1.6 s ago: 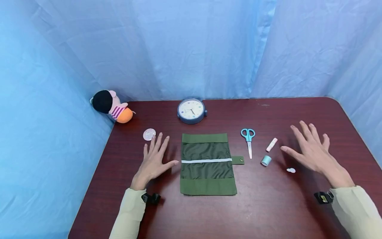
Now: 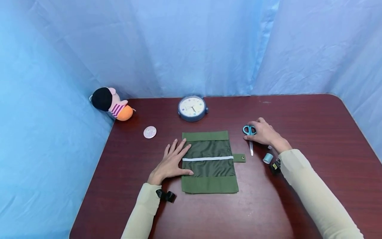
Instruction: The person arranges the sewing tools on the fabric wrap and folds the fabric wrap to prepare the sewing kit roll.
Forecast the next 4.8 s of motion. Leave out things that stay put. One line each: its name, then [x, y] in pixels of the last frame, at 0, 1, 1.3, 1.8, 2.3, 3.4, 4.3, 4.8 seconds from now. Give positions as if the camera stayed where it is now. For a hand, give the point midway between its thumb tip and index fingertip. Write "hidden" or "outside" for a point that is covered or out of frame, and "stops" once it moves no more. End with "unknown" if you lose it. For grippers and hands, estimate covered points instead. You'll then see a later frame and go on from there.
scissors with turquoise handles: [250, 137] [253, 138] [249, 133] [232, 131] [216, 133] [200, 142] [197, 153] [197, 156]
right hand: [248, 130] [255, 127] [254, 122] [239, 119] [222, 123] [205, 131] [199, 142] [200, 147]

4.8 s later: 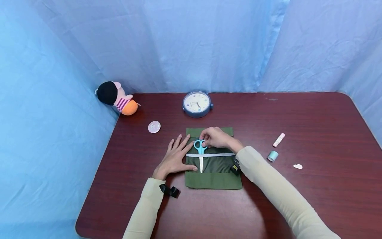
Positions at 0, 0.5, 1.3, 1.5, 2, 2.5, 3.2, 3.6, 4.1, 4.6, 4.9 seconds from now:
right hand: [204, 143] [204, 145] [204, 148] [204, 147] [213, 138] [243, 134] [271, 145] [275, 152] [275, 156] [275, 156] [275, 153]

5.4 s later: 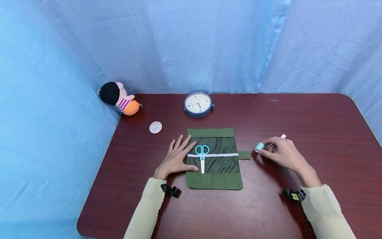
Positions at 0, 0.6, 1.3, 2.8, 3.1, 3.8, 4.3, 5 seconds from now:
light blue thread spool: [259, 147] [235, 142] [216, 145] [213, 150] stops
right hand: [262, 148] [238, 143] [219, 147] [215, 152] [215, 150] stops

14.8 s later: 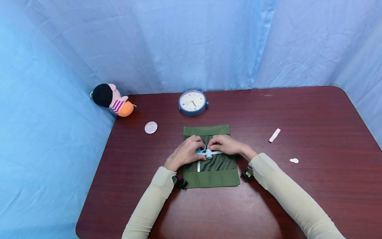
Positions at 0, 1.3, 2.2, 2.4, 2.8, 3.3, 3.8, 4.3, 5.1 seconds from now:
small white stick-shaped case: [275, 135] [275, 135] [275, 135] [275, 135] [275, 135] [274, 135] [275, 136] [274, 135] [239, 129]
left hand: [209, 153] [207, 153] [201, 147] [197, 147] [192, 151] stops
right hand: [211, 149] [219, 138] [261, 122] [270, 122] [282, 126] [278, 131] [280, 133] [281, 131] [246, 125]

